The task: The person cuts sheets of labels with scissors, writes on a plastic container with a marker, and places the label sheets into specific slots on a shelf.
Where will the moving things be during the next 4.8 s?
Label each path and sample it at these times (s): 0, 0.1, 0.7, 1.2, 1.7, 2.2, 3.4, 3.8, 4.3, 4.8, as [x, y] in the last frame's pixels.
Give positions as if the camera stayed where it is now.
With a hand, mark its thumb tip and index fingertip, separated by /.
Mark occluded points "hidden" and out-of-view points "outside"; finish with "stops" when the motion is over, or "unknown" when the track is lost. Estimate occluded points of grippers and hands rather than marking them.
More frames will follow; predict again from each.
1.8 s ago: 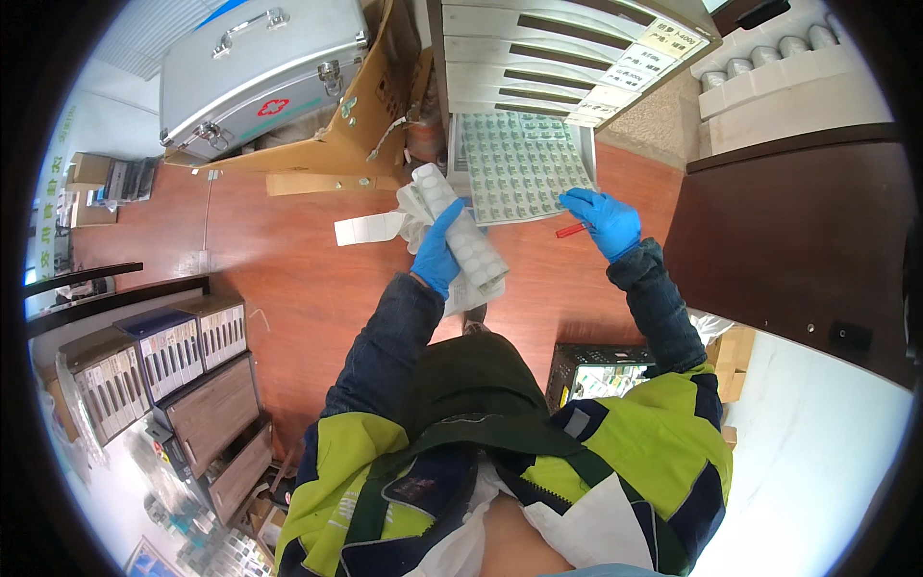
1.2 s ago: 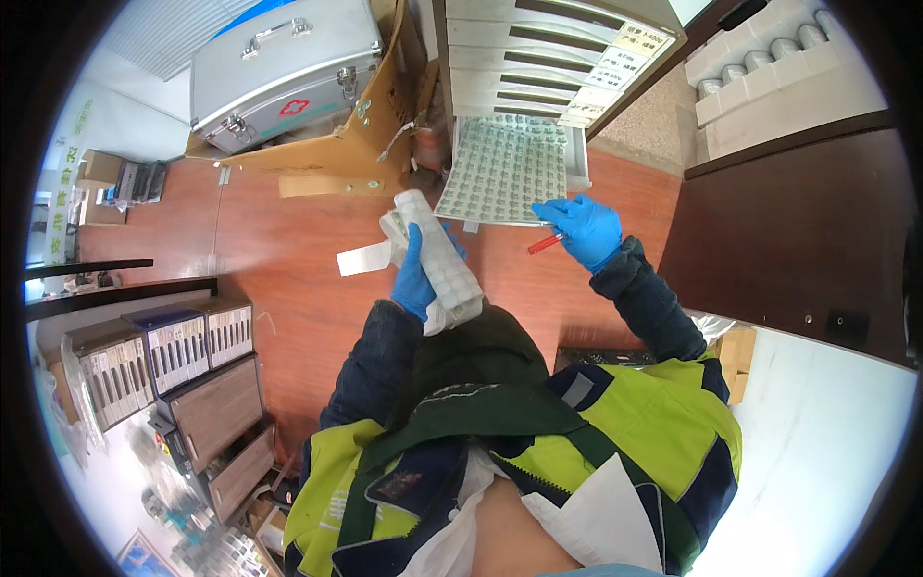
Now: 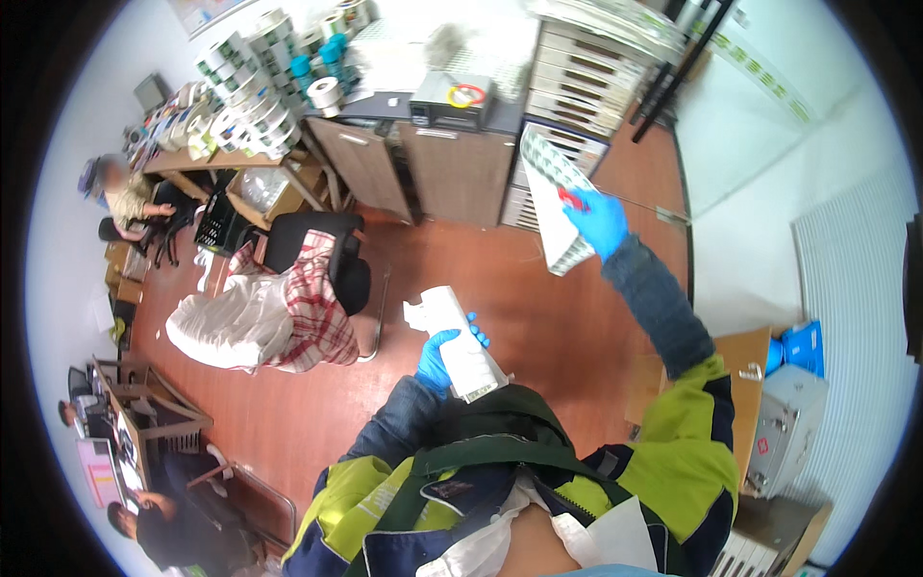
bundle of white label strips: [459, 343] [421, 325] [367, 248] [375, 183] [381, 168] [396, 159] [409, 163] [427, 187] [580, 323] [620, 469]
red marker: [571, 199] [512, 108] outside [404, 19] [457, 72] [421, 54] [480, 95] [502, 178] [573, 407] [601, 556]
sheet of green labels: [555, 199] [494, 136] [381, 15] [386, 1] [392, 47] [390, 69] [473, 68] [473, 68] [473, 68] hidden
red and yellow scissors: [463, 95] [463, 95] [463, 95] [463, 95] [463, 95] [463, 95] [460, 100] [478, 169] [570, 418] [605, 557]
left hand: [457, 335]/[473, 320] [416, 318]/[431, 301] [361, 241]/[368, 234] [372, 175]/[382, 175] [377, 157]/[390, 157] [390, 152]/[402, 153] [409, 150]/[427, 154] [430, 167]/[448, 179] [593, 322]/[594, 342] [634, 475]/[626, 480]
right hand: [567, 208]/[570, 195] [512, 119]/[515, 109] outside [414, 6]/[402, 3] [458, 70]/[457, 59] [410, 67]/[435, 54] [467, 111]/[478, 101] [479, 191]/[480, 189] [548, 405]/[570, 399] [595, 552]/[613, 558]

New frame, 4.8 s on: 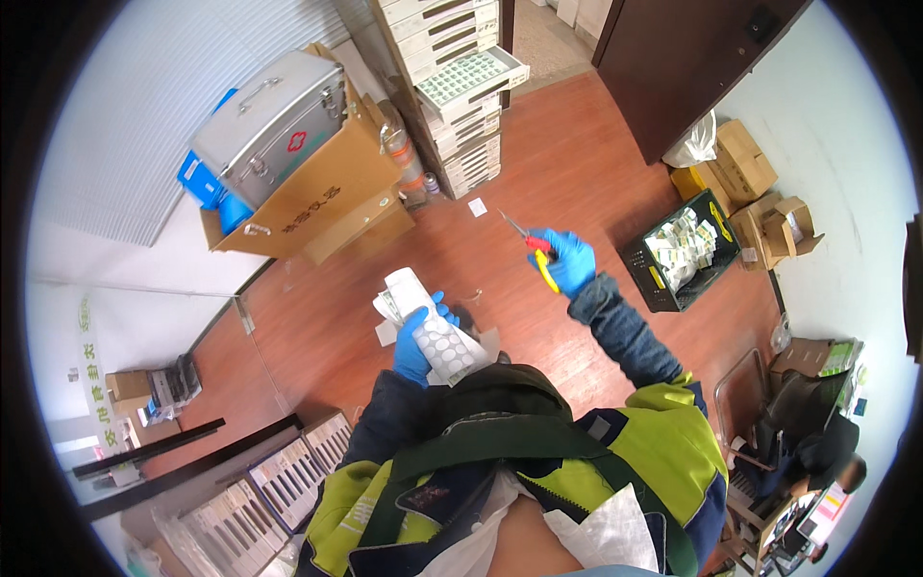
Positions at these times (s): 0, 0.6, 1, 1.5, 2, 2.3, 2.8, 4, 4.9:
bundle of white label strips: [433, 327] [424, 174] [438, 164] [451, 166] [453, 166] [465, 136] [473, 140] [478, 147] [499, 136]
red marker: [538, 244] [498, 90] [479, 108] [472, 104] [477, 70] [513, 105] [552, 111] [543, 116] [541, 121]
red and yellow scissors: [535, 250] [487, 52] [468, 50] [469, 50] [469, 25] [493, 44] [542, 66] stops
sheet of green labels: [464, 78] [464, 78] [464, 78] [453, 83] [452, 65] [471, 67] [484, 83] [488, 91] [477, 75]
left hand: [426, 311]/[440, 298] [418, 159]/[430, 158] [427, 152]/[433, 154] [435, 155]/[440, 154] [439, 152]/[447, 151] [442, 124]/[463, 124] [475, 128]/[475, 128] [479, 135]/[475, 138] [500, 119]/[501, 122]
right hand: [538, 255]/[530, 230] [511, 87]/[489, 76] [486, 97]/[471, 100] [480, 95]/[465, 95] [484, 71]/[464, 65] [514, 93]/[492, 90] [545, 123]/[539, 124] [543, 124]/[540, 138] [538, 128]/[532, 137]

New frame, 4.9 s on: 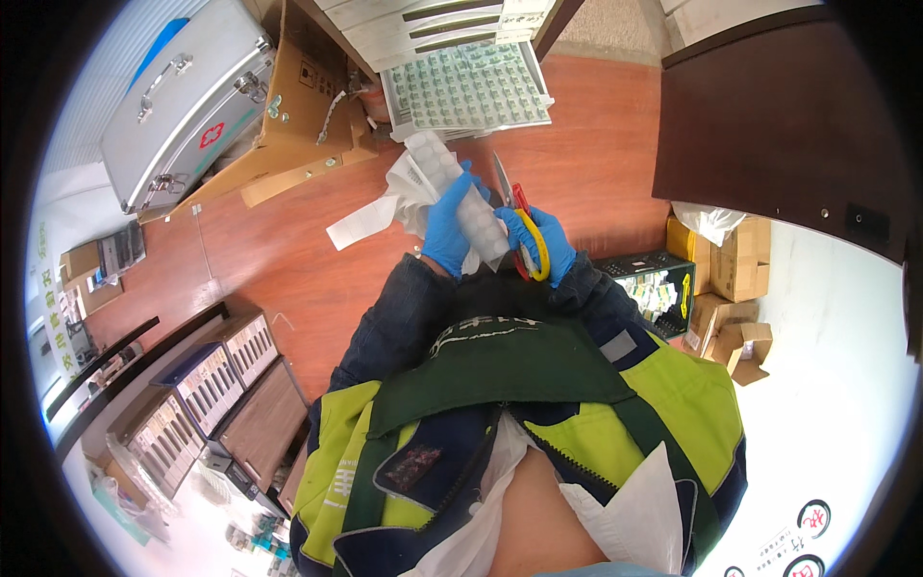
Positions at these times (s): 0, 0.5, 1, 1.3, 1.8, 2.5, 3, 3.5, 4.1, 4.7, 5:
bundle of white label strips: [454, 199] [441, 214] [437, 205] [436, 192] [438, 216] [444, 221] [445, 224] [447, 228] [451, 238] [455, 246] [456, 249]
red marker: [521, 198] [561, 158] [571, 175] [577, 185] [587, 203] [528, 206] [526, 199] [530, 193] [524, 183] [518, 163] [512, 148]
red and yellow scissors: [521, 225] [545, 177] [526, 125] [542, 161] [579, 222] [527, 233] [528, 227] [530, 215] [528, 208] [526, 189] [521, 170]
sheet of green labels: [469, 91] [469, 91] [475, 92] [468, 121] [470, 130] [482, 148] [478, 146] [478, 155] [468, 161] stops
left hand: [464, 179]/[470, 171] [443, 191]/[451, 181] [424, 178]/[443, 173] [427, 162]/[441, 154] [443, 189]/[446, 177] [451, 197]/[453, 186] [454, 200]/[458, 187] [457, 207]/[465, 196] [464, 218]/[472, 206] [469, 228]/[476, 211] [472, 232]/[478, 218]
right hand: [508, 213]/[499, 211] [531, 159]/[538, 154] [515, 109]/[528, 99] [522, 149]/[527, 133] [563, 215]/[562, 201] [521, 223]/[505, 227] [520, 219]/[508, 220] [521, 211]/[512, 210] [516, 202]/[512, 206] [511, 185]/[509, 187] [508, 160]/[491, 165]

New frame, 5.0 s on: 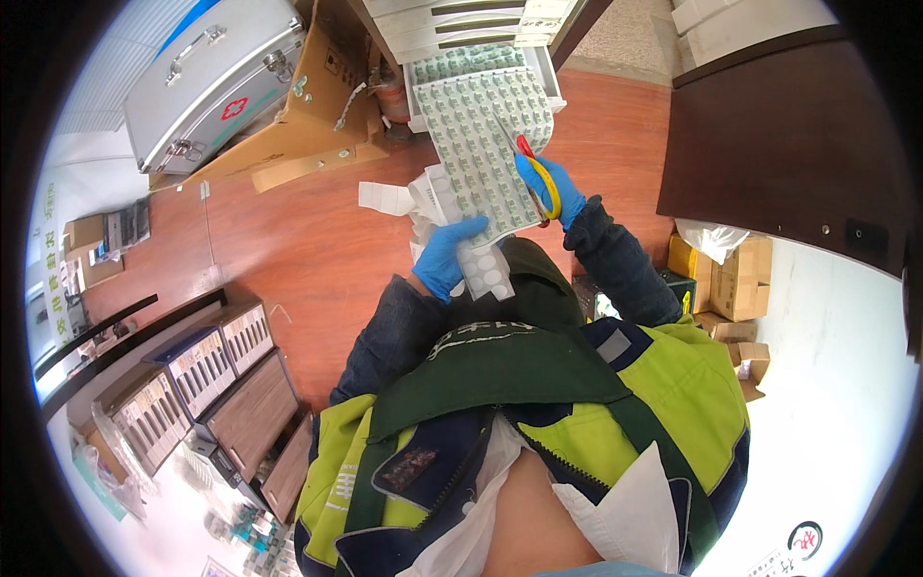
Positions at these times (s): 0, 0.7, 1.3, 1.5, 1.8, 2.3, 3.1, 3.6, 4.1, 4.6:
bundle of white label strips: [464, 238] [458, 225] [406, 236] [392, 233] [379, 238] [380, 242] [390, 273] [399, 303] [378, 342] [323, 449]
red marker: [525, 146] hidden hidden hidden hidden [525, 104] [547, 156] hidden hidden hidden
red and yellow scissors: [532, 167] [505, 109] [484, 87] [494, 84] [502, 84] [525, 104] [550, 161] [527, 87] [501, 167] [336, 324]
sheet of green labels: [483, 151] [464, 140] [397, 142] [379, 148] [356, 152] [353, 159] [332, 198] [344, 241] [306, 305] [276, 436]
narrow cut piece of green label sheet: hidden [522, 90] [509, 133] [515, 128] [534, 126] [532, 110] [520, 81] hidden hidden hidden
shallow grey plastic drawer: [483, 87] [483, 87] [483, 87] [483, 87] [483, 87] [483, 87] [483, 87] [471, 72] [472, 94] hidden
left hand: [482, 222]/[489, 210] [473, 204]/[480, 189] [415, 208]/[417, 190] [397, 210]/[397, 194] [382, 215]/[383, 197] [381, 221]/[380, 204] [375, 248]/[373, 233] [383, 280]/[377, 265] [350, 338]/[353, 319] [310, 442]/[303, 432]
right hand: [521, 157]/[504, 161] [489, 89]/[472, 99] [466, 75]/[466, 96] [475, 87]/[478, 96] [505, 86]/[503, 81] [541, 104]/[526, 87] [550, 163]/[548, 158] [519, 94]/[528, 95] [491, 175]/[503, 175] [338, 330]/[336, 324]

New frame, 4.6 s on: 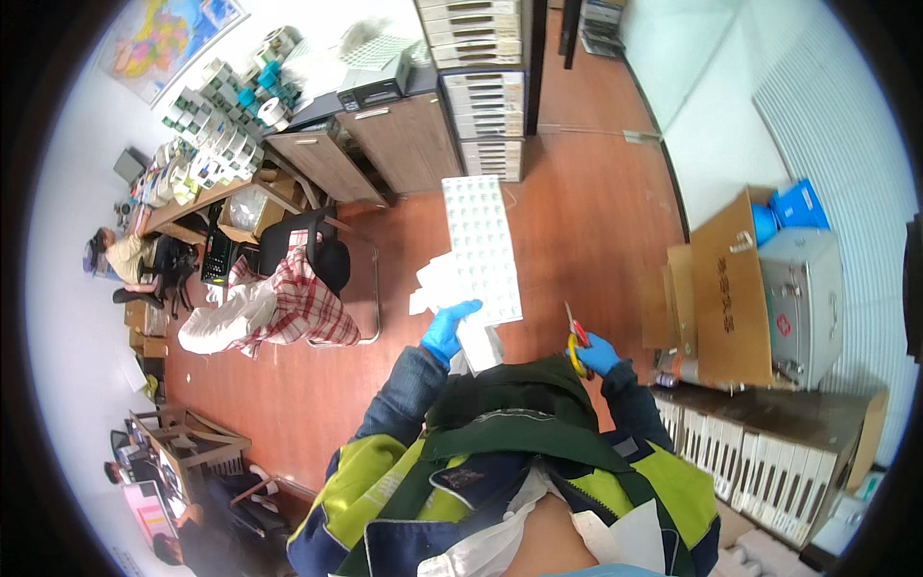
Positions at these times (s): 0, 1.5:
bundle of white label strips: [459, 314] [317, 141]
sheet of green labels: [378, 53] [335, 25]
sheet of green labels: [482, 248] [318, 112]
left hand: [477, 305]/[481, 289] [321, 128]/[324, 127]
right hand: [573, 347]/[573, 340] [389, 73]/[394, 61]

